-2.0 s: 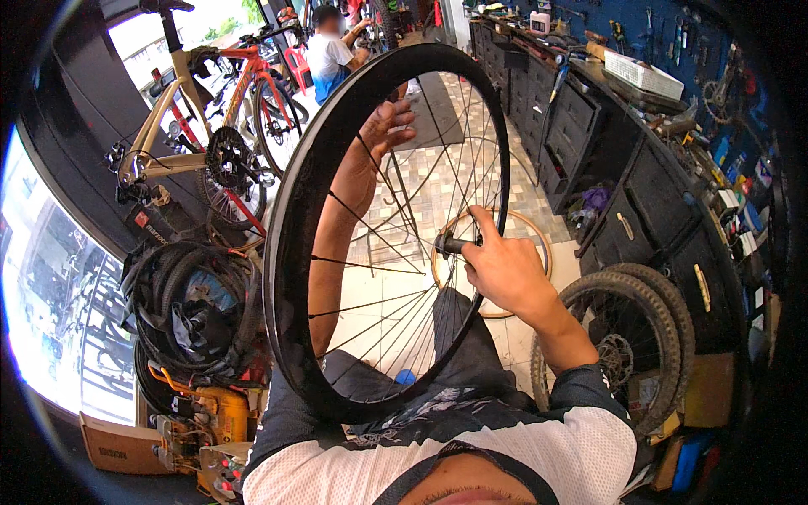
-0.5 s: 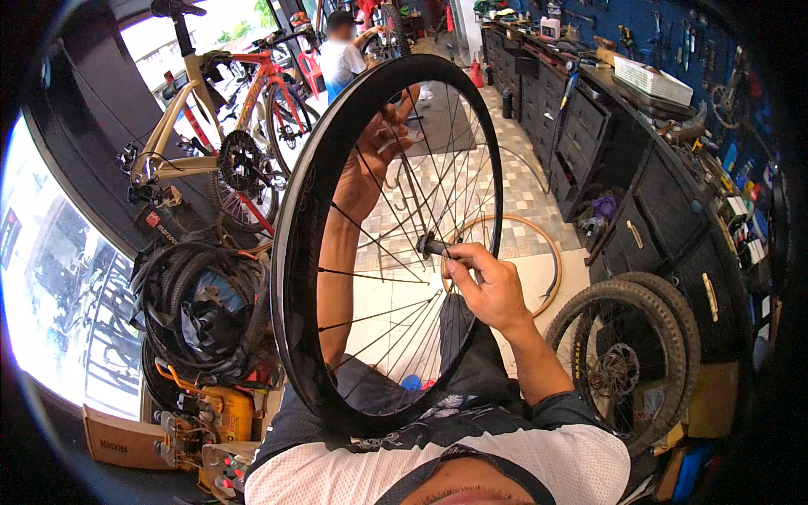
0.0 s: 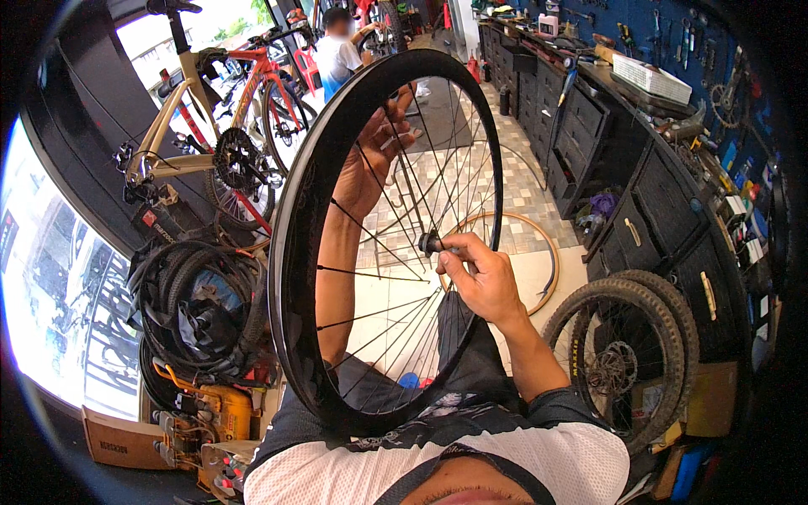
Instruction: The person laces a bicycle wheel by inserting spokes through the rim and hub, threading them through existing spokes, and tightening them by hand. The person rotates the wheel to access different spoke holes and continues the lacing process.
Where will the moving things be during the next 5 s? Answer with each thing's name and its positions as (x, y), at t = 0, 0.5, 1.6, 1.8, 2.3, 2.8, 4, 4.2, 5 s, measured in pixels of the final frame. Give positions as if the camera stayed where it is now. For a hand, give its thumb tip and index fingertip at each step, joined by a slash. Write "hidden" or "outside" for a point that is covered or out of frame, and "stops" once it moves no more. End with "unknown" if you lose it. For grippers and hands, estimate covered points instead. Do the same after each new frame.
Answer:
black bicycle wheel: (396, 244) (399, 245) (397, 258) (399, 250) (382, 254) (399, 253) (407, 248) (399, 246) (392, 249)
left hand: (354, 126)/(386, 106) (364, 122)/(391, 108) (371, 140)/(397, 121) (366, 141)/(404, 117) (306, 77)/(387, 86) (247, 184)/(362, 150) (388, 150)/(412, 135) (384, 147)/(403, 137) (371, 150)/(403, 138)
right hand: (443, 257)/(443, 244) (422, 247)/(433, 235) (419, 220)/(422, 217) (422, 213)/(428, 207) (434, 207)/(440, 187) (437, 221)/(439, 209) (450, 226)/(453, 218) (445, 228)/(448, 220) (429, 215)/(428, 204)

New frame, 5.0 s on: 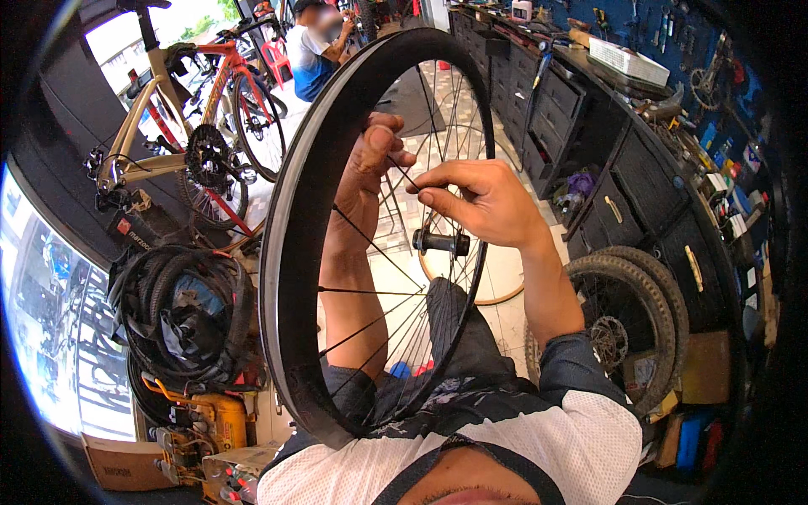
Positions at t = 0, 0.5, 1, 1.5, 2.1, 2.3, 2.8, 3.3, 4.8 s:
black bicycle wheel: (389, 236) (395, 231) (387, 234) (390, 232) (385, 236) (386, 236) (365, 237) (364, 234) (384, 232)
thin black spoke: hidden hidden hidden hidden (412, 129) (419, 128) (511, 187) (499, 219) (336, 167)
left hand: (366, 131)/(397, 120) (374, 132)/(391, 120) (327, 158)/(359, 124) (399, 110)/(398, 87) (418, 111)/(429, 111) (427, 112)/(434, 121) (429, 203)/(436, 204) (415, 208)/(396, 188) (309, 148)/(326, 177)
right hand: (424, 200)/(421, 188) (412, 208)/(425, 194) (424, 180)/(441, 162) (432, 172)/(432, 165) (421, 82)/(421, 75) (425, 74)/(424, 73) (598, 138)/(593, 136) (565, 219)/(560, 216) (476, 263)/(482, 232)

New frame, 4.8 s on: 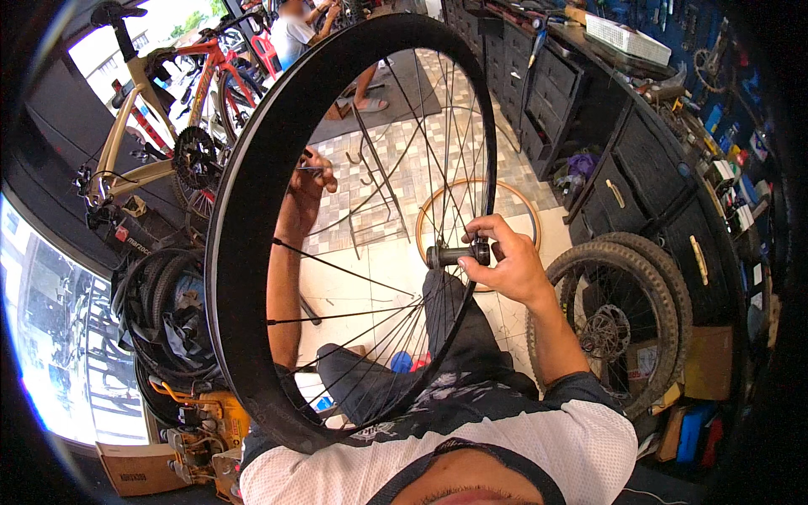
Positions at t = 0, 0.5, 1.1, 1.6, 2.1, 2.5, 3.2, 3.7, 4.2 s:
black bicycle wheel: (366, 232) (377, 230) (370, 226) (365, 225) (383, 225) (380, 225) (381, 225) (383, 222) (386, 217)
thin black spoke: (309, 169) (410, 197) (387, 182) (605, 123) (487, 126) (403, 176) (366, 191) (339, 188) (335, 178)
small green spoke tool: hidden hidden hidden (536, 211) (503, 221) hidden hidden hidden hidden
left hand: (279, 151)/(300, 180) (328, 165)/(352, 201) (320, 162)/(353, 203) (262, 165)/(271, 132) (288, 175)/(320, 125) (282, 166)/(315, 133) (279, 167)/(315, 135) (251, 169)/(287, 144) (262, 169)/(292, 140)
right hand: (465, 262)/(471, 227) (456, 239)/(469, 211) (409, 193)/(406, 167) (574, 143)/(560, 119) (478, 167)/(477, 137) (415, 218)/(422, 188) (379, 215)/(381, 195) (350, 219)/(354, 193) (351, 204)/(354, 185)

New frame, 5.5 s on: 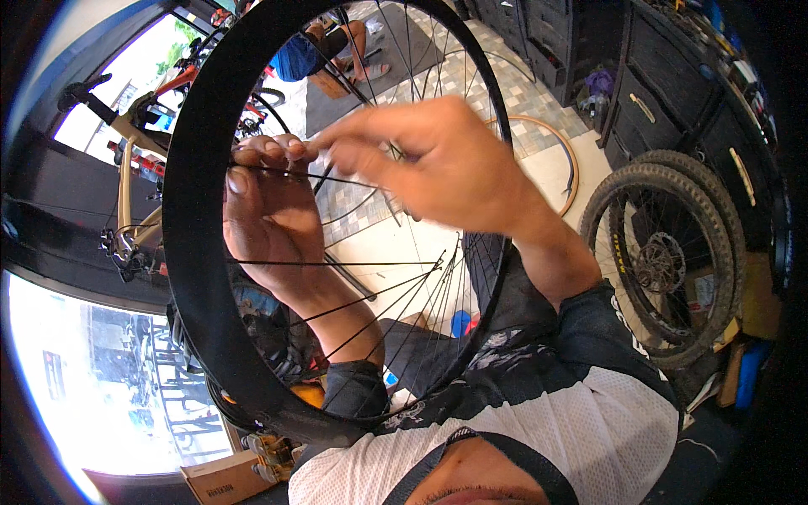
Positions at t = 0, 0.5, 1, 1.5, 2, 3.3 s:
thin black spoke: (338, 179) (338, 213) (328, 225) (337, 221) (340, 215) (339, 206)
left hand: (215, 194)/(241, 159) (216, 188)/(244, 165) (212, 207)/(236, 187) (220, 203)/(243, 178) (229, 199)/(250, 163) (392, 139)/(399, 127)
right hand: (339, 167)/(327, 140) (431, 124)/(428, 115) (440, 117)/(436, 110) (435, 90)/(440, 76) (399, 69)/(408, 57) (386, 29)/(392, 17)

